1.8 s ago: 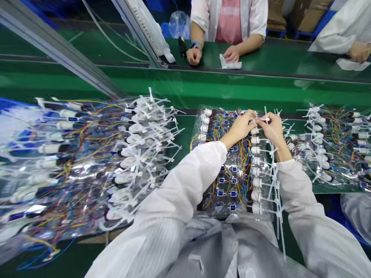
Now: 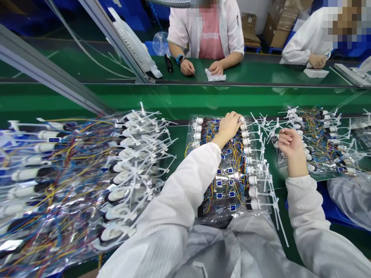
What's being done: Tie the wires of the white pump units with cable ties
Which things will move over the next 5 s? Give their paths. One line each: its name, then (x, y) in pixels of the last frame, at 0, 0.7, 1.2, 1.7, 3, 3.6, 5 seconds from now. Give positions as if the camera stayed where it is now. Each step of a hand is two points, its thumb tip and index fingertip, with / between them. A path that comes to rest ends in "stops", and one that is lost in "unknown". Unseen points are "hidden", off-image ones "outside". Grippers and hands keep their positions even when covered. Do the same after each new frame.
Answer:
white cross-shaped tie: (277, 127) (286, 110) (250, 108) (252, 113) (248, 115) (248, 113) (254, 116)
right hand: (283, 128)/(285, 132) (278, 118)/(280, 118) (241, 113)/(244, 114) (244, 117)/(248, 115) (241, 118)/(247, 119) (242, 118)/(245, 116) (258, 111)/(257, 106)

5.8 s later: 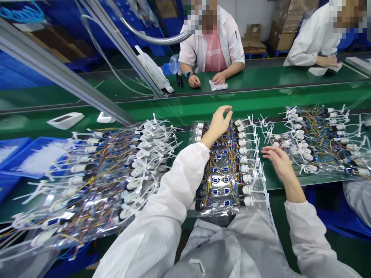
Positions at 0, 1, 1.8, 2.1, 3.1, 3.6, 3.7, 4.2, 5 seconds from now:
clear plastic tray of wired pumps: (225, 166) (221, 161) (223, 157) (220, 155) stops
white cross-shaped tie: hidden hidden (280, 138) (294, 169) (170, 234) (175, 223) (174, 222) (172, 218) (175, 211)
white pump unit: hidden hidden hidden hidden (197, 195) (197, 204) stops
left hand: (231, 111)/(233, 108) (212, 205)/(206, 190) (219, 202)/(212, 189) (219, 210)/(205, 187) (172, 220)/(175, 204) (193, 216)/(191, 209) (193, 215)/(191, 210) (189, 208)/(192, 206) (196, 206)/(197, 206)
right hand: (267, 150)/(266, 149) (252, 160)/(250, 152) (282, 142)/(282, 140) (294, 164)/(300, 164) (203, 203)/(197, 207) (200, 207)/(199, 207) (201, 206)/(199, 206) (195, 213)/(193, 200) (200, 213)/(197, 203)

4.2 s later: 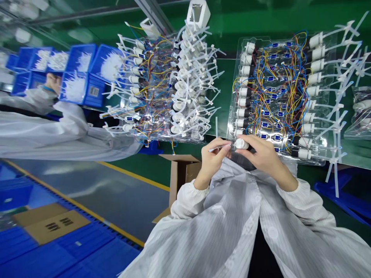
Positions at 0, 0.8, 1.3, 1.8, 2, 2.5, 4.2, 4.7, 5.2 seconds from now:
white cross-shaped tie: hidden hidden hidden hidden hidden hidden hidden (249, 161) (219, 128)
left hand: (229, 145)/(231, 144) (236, 146)/(236, 146) (237, 147)/(238, 145) (235, 147)/(237, 145) (235, 149)/(238, 148) (235, 148)/(235, 147) (215, 158)/(207, 140) (253, 189)/(263, 148) (226, 129)/(227, 132)
right hand: (235, 151)/(233, 139) (239, 152)/(237, 143) (240, 150)/(237, 146) stops

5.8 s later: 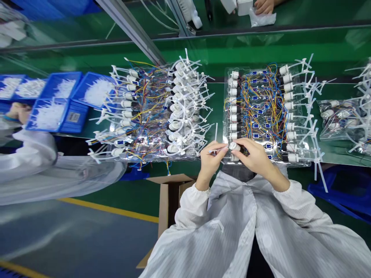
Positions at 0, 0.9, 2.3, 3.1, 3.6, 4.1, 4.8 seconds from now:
white cross-shaped tie: (215, 148) (215, 147) (215, 154) (217, 156) (215, 156) (217, 148) hidden
left hand: (228, 147)/(228, 146) (230, 150)/(230, 150) (228, 153)/(229, 151) (229, 154)/(230, 154) (229, 151)/(229, 152) (228, 149)/(226, 138) (216, 164)/(218, 159)
right hand: (233, 153)/(230, 143) (232, 154)/(229, 150) (232, 156)/(229, 150) (232, 157)/(228, 153) (232, 155)/(227, 151) (332, 173)/(354, 162) (330, 84)/(324, 83)

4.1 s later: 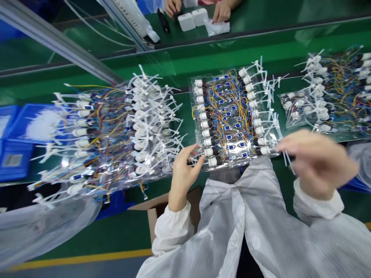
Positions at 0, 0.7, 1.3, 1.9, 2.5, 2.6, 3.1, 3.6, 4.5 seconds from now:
white cross-shaped tie: hidden (277, 83) (276, 84) (250, 136) (191, 146) (191, 146) (192, 149) (192, 152) (192, 155)
white pump unit: (208, 142) (208, 142) (208, 142) (208, 142) (206, 141) (207, 140) (207, 142) (208, 147) (209, 149)
left hand: (203, 155)/(199, 145) (190, 173)/(190, 169) (198, 170)/(201, 167) (216, 172)/(205, 136) (197, 146)/(202, 139) (197, 145)/(200, 138) (201, 144)/(204, 143) (202, 147)/(204, 147) (204, 150)/(206, 150)
right hand: (278, 158)/(282, 146) (283, 78)/(279, 77) (276, 95)/(273, 94) (260, 156)/(257, 154) (211, 145)/(207, 147) (210, 144)/(206, 146) (207, 147)/(201, 139) (206, 152)/(202, 146) (208, 153)/(203, 149)

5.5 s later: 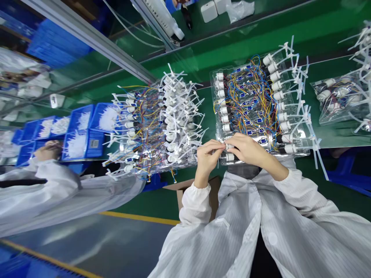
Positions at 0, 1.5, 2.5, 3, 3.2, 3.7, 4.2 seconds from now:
white cross-shaped tie: hidden hidden (311, 72) (330, 36) (311, 37) (209, 125) (206, 127)
white pump unit: (229, 146) (229, 145) (227, 137) stops
left hand: (225, 147)/(225, 148) (211, 166)/(210, 152) (229, 133)/(225, 130) (213, 131)/(217, 130) (212, 126)/(217, 122) (219, 125)/(218, 127) (215, 124)/(215, 120)
right hand: (227, 150)/(224, 149) (227, 139)/(225, 137) (315, 70)/(314, 63) (335, 35)/(333, 34) (318, 36)/(314, 36) (215, 118)/(215, 119) (227, 129)/(225, 128)

